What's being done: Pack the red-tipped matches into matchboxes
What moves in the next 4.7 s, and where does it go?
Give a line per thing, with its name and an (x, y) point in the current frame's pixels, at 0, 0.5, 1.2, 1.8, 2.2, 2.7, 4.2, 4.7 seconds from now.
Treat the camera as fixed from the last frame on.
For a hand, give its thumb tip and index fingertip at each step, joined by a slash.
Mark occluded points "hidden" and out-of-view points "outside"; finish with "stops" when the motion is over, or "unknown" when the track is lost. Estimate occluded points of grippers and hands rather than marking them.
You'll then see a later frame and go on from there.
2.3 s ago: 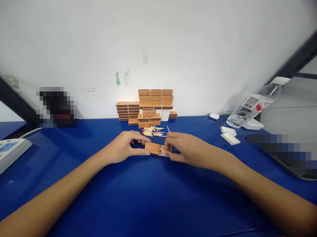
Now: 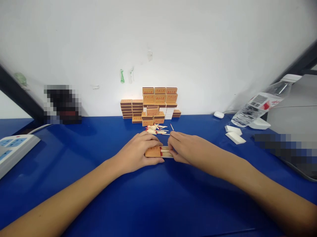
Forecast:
orange matchbox: (158, 152) (156, 151) (156, 151) (156, 151) (156, 151) (153, 143) (126, 122) (127, 118)
red-tipped match: hidden (168, 131) (162, 151) hidden hidden hidden hidden hidden
red-tipped match: hidden hidden hidden (165, 139) (163, 131) hidden hidden hidden
left hand: (165, 162)/(164, 148) (162, 159)/(160, 149) (162, 159)/(159, 150) (161, 159)/(160, 149) (161, 159)/(161, 148) (161, 153)/(160, 137) (126, 125)/(123, 122) (129, 122)/(123, 117)
right hand: (171, 150)/(173, 151) (176, 132)/(176, 134) (166, 152)/(169, 155) (168, 140)/(172, 145) (167, 133)/(168, 135) (163, 149)/(158, 142) (171, 141)/(163, 136) (177, 133)/(171, 131)

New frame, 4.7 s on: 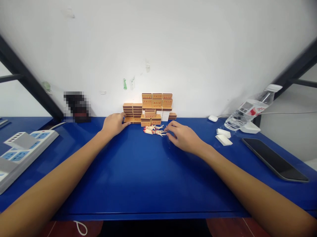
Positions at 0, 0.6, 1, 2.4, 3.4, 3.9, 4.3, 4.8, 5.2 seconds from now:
white matchbox tray: (224, 140) (224, 140) (221, 138) (153, 144) stops
bunch of red-tipped matches: hidden hidden hidden (159, 133) (155, 144) stops
left hand: (130, 123)/(125, 119) (136, 135)/(135, 134) (137, 135)/(134, 135) (151, 148)/(148, 143) stops
right hand: (169, 133)/(165, 132) (192, 123)/(197, 123) (217, 139)/(230, 142) (163, 133)/(165, 136) (161, 140)/(165, 145) (162, 141)/(164, 144) (161, 139)/(160, 142) (157, 140)/(154, 143) (157, 143)/(154, 144)

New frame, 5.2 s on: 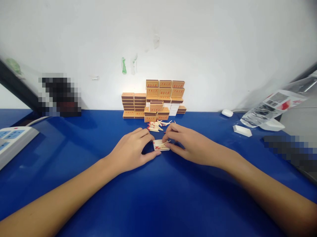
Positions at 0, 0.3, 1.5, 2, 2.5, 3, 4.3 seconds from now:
white matchbox tray: (161, 145) (162, 147) (162, 148) (162, 147) (160, 141) (160, 138) (162, 147)
bunch of red-tipped matches: (162, 146) (162, 149) (164, 150) (165, 148) (161, 142) (161, 138) (162, 149)
left hand: (160, 153)/(155, 145) (160, 153)/(154, 145) (162, 156)/(156, 145) (161, 153)/(155, 144) (158, 147)/(153, 140) (159, 146)/(154, 137) (162, 155)/(158, 144)
right hand: (168, 145)/(163, 146) (166, 145)/(165, 146) (164, 140)/(163, 142) (169, 141)/(173, 143) (172, 142)/(176, 149) (170, 138)/(171, 141) (166, 145)/(168, 148)

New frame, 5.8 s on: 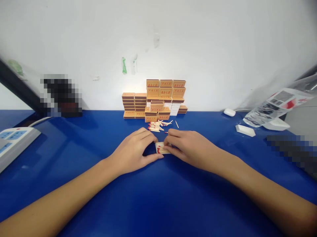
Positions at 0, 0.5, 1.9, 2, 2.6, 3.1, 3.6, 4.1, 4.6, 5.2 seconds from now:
red-tipped match: hidden hidden hidden hidden hidden (176, 135) (169, 134) (169, 133) (169, 132) hidden
right hand: (165, 146)/(167, 148) (165, 150)/(170, 150) (166, 145)/(167, 147) (167, 144)/(167, 147) (175, 129)/(175, 131) (179, 133)/(182, 137) (172, 132)/(174, 134) (171, 132)/(173, 134) (174, 131)/(173, 135) (175, 126)/(175, 129)

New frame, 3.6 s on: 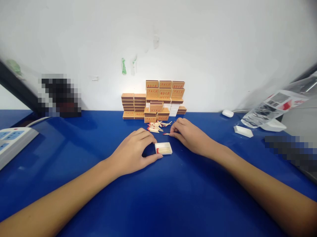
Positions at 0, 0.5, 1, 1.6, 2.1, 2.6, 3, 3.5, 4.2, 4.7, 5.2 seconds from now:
small bunch of red-tipped matches: hidden hidden hidden hidden (157, 128) (156, 129) (165, 135) (162, 145) (162, 146) stops
right hand: (171, 132)/(173, 135) (170, 133)/(173, 135) (173, 132)/(173, 136) (174, 127)/(174, 130) (166, 129)/(166, 128) (157, 132)/(160, 133) (169, 133)/(173, 137) (166, 143)/(167, 144) (167, 143)/(168, 147) (166, 147)/(168, 150) (167, 146)/(166, 148)

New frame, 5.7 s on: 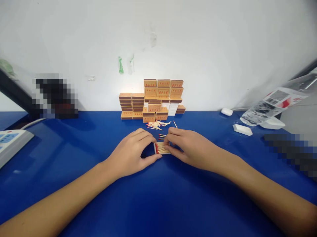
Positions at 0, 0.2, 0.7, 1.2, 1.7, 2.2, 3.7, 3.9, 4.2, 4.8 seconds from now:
small bunch of red-tipped matches: hidden hidden hidden hidden hidden (156, 126) (153, 125) (156, 127) (163, 133) (163, 146)
right hand: (167, 146)/(167, 148) (166, 145)/(167, 147) (167, 144)/(167, 147) (165, 146)/(166, 148) (166, 138)/(168, 139) (170, 136)/(171, 139) (155, 127)/(158, 128) (158, 129)/(163, 132) (170, 133)/(176, 137) (166, 145)/(168, 148)

